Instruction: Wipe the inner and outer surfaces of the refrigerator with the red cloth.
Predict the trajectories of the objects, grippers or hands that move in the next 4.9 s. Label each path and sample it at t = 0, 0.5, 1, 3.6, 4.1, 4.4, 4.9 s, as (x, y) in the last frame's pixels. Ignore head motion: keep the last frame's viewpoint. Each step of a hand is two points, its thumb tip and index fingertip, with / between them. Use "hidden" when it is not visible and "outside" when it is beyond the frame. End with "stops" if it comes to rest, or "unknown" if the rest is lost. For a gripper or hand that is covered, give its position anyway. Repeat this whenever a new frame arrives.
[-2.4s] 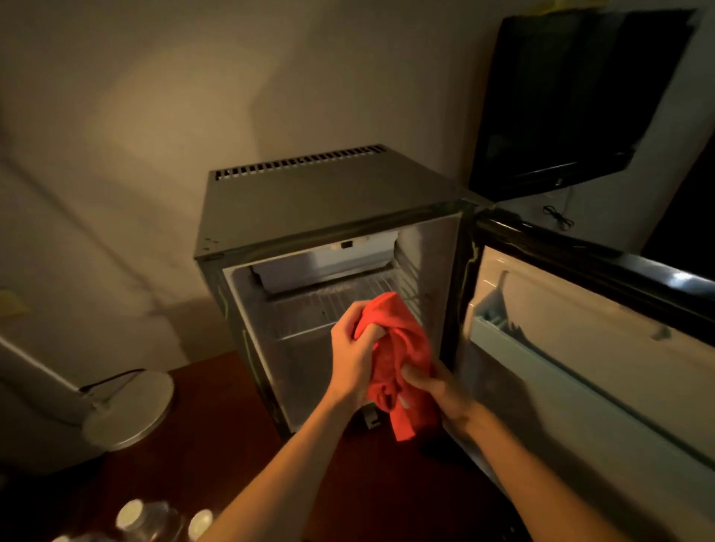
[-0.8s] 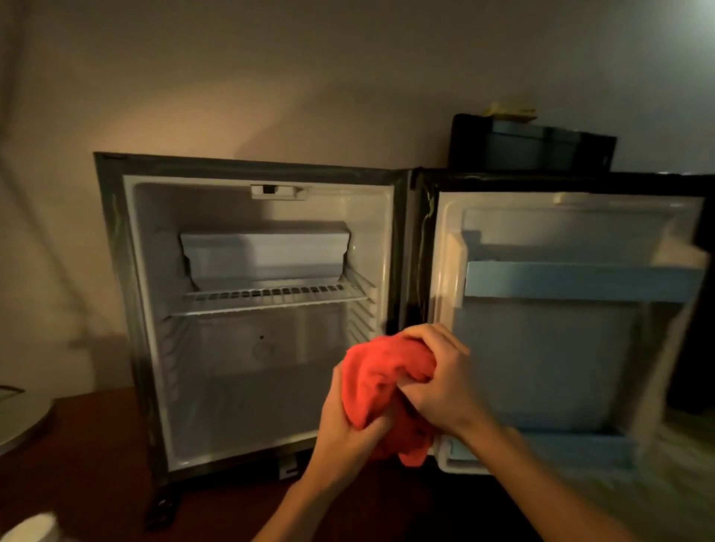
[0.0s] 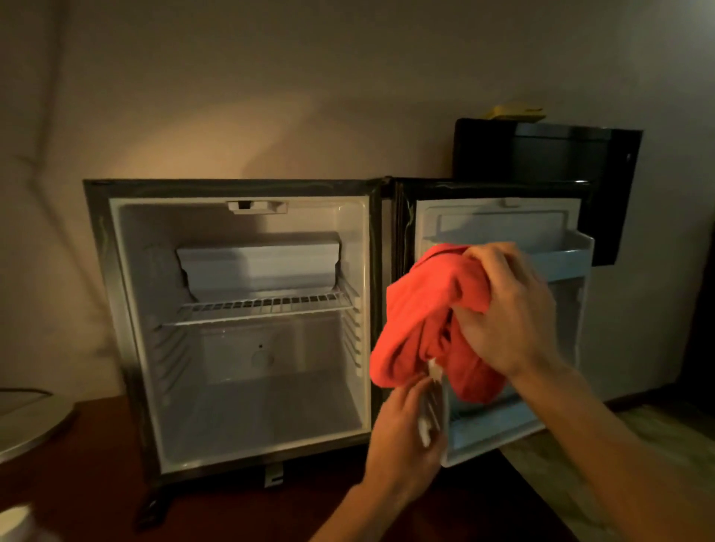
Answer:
red cloth: (436, 318) (438, 303) (426, 286) (384, 435) (386, 464) (387, 489) (376, 518)
mini fridge door with blue shelves: (503, 313) (506, 315) (532, 326) (531, 348) stops
left hand: (442, 436)/(439, 378) (443, 403)/(452, 370) (450, 482)/(456, 452) outside/(426, 523) (308, 486)/(313, 491) (321, 495)/(325, 497) (299, 502)/(298, 506)
right hand: (449, 294)/(464, 259) (452, 269)/(439, 234) (393, 279)/(392, 264) (366, 467)/(358, 438) (366, 468)/(365, 435) (372, 527)/(360, 473) (376, 529)/(377, 491)

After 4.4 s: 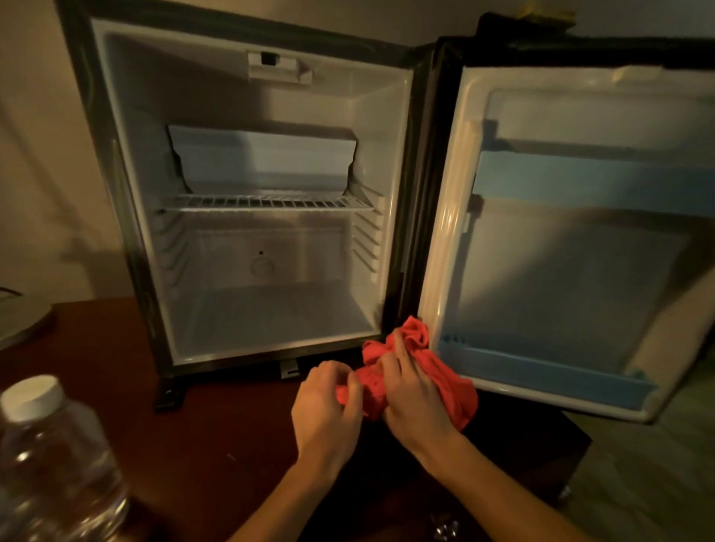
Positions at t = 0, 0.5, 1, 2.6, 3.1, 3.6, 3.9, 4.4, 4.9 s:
red cloth: (411, 374) (400, 397) (413, 395) (553, 157) (523, 120) outside (584, 127) outside outside
mini fridge door with blue shelves: (570, 240) (570, 240) (570, 240) hidden hidden (616, 253) (621, 256) (627, 266) (620, 266)
left hand: (354, 377)/(355, 380) (328, 385)/(329, 388) (359, 388)/(358, 392) unknown
right hand: (391, 407)/(381, 363) (398, 407)/(399, 377) (372, 402)/(380, 380) (541, 106)/(553, 49) (512, 60)/(493, 34) (703, 38)/outside (585, 61)/(553, 36) outside outside

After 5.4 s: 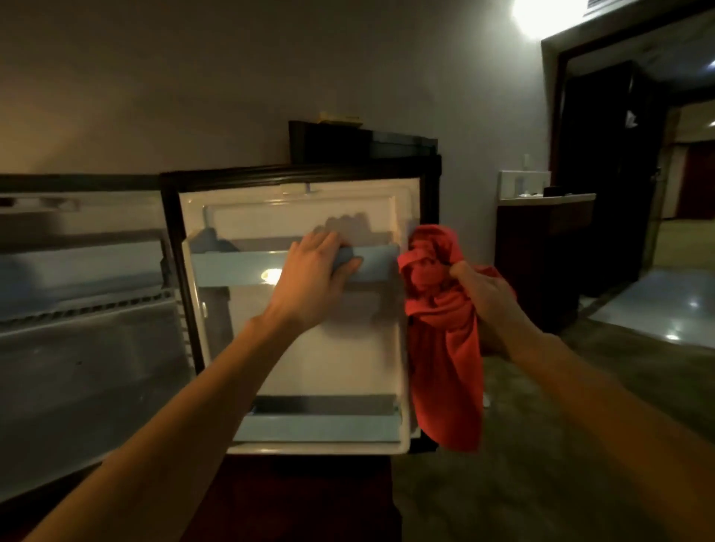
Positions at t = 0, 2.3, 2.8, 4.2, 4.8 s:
red cloth: (445, 324) (386, 475) (319, 443) (143, 229) (164, 248)
mini fridge door with blue shelves: (311, 313) (312, 307) (313, 305) (216, 296) (218, 298)
left hand: (356, 259)/(346, 256) (324, 440)/(337, 410) (276, 429)/(285, 407) (130, 206)/(118, 174) (165, 234)/(166, 215)
right hand: (447, 271)/(437, 288) (364, 439)/(344, 424) (324, 376)/(313, 394) (182, 300)/(175, 280) (201, 280)/(194, 269)

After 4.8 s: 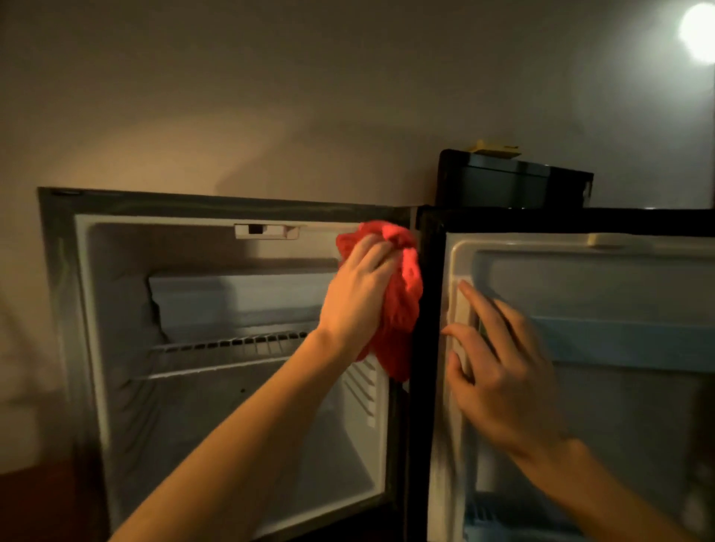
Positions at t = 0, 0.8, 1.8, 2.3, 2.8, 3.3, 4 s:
red cloth: (391, 293) (385, 381) (381, 414) (377, 531) outside (333, 447) (137, 268)
mini fridge door with blue shelves: (581, 408) (595, 413) stops
left hand: (395, 278)/(398, 255) (388, 348)/(394, 316) (391, 390)/(399, 372) outside/(382, 514) outside/(266, 527) (311, 409)/(330, 354) (243, 448)/(247, 443)
right hand: (463, 349)/(451, 332) (449, 418)/(436, 362) (459, 430)/(445, 391) (428, 483)/(411, 442) outside/(340, 487) (314, 434)/(325, 359) (114, 290)/(64, 224)

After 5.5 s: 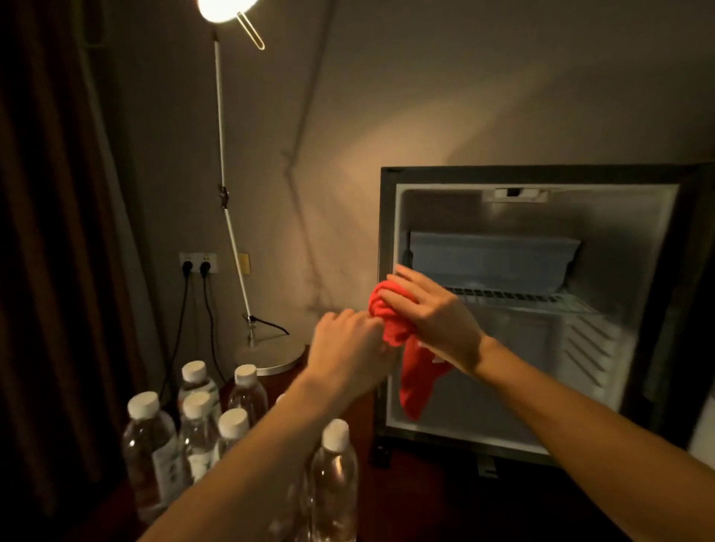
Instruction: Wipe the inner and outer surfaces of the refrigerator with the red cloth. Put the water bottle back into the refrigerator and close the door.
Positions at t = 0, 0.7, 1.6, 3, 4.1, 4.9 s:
red cloth: (404, 341) (372, 390) (397, 417) (450, 363) (300, 400) (330, 402)
left hand: (393, 337)/(376, 333) (349, 360)/(340, 357) (342, 369)/(331, 362) (431, 373)/(430, 324) (264, 356)/(260, 360) (294, 497)/(280, 444)
right hand: (404, 311)/(386, 291) (366, 379)/(354, 361) (394, 455)/(381, 446) (496, 355)/(453, 320) (309, 390)/(300, 381) (341, 520)/(340, 462)

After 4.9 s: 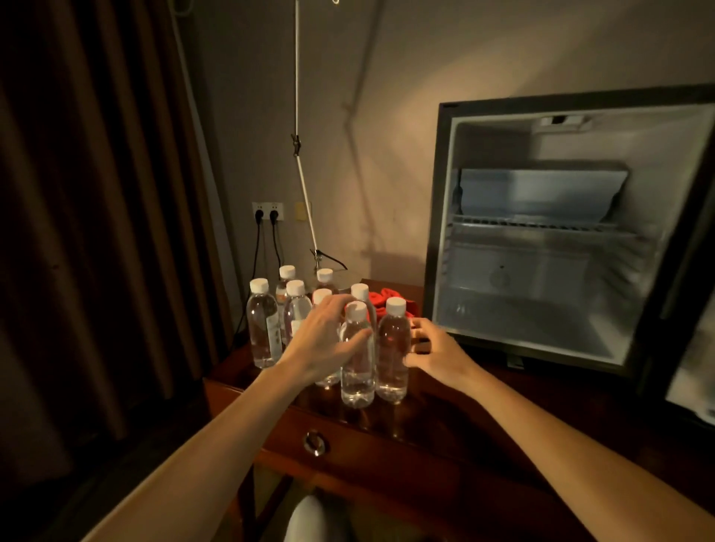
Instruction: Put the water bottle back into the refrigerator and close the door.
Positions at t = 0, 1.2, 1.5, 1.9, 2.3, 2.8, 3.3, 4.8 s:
clear water bottle with white cap: (356, 358) (484, 285) (480, 281) (480, 269) (474, 266) stops
clear water bottle with white cap: (392, 352) (523, 290) (516, 282) (508, 272) stops
clear water bottle with white cap: (325, 339) (325, 339) (325, 339) (325, 339) (325, 339) (325, 339) (325, 339) (430, 304)
clear water bottle with white cap: (362, 313) (362, 313) (362, 313) (362, 313) (362, 313) (362, 313) (362, 313) (476, 308)
left hand: (370, 330)/(360, 302) (502, 297)/(483, 262) (497, 287)/(474, 265) (496, 274)/(476, 261) (486, 266)/(472, 265) (479, 301)/(471, 292) (399, 345)/(394, 345) (455, 315)/(424, 294)
right hand: (399, 361)/(398, 329) (506, 292)/(531, 272) (504, 282)/(522, 266) (498, 274)/(509, 263) (494, 272)/(508, 261) (494, 304)/(503, 289) (406, 355)/(418, 330) (460, 311)/(485, 294)

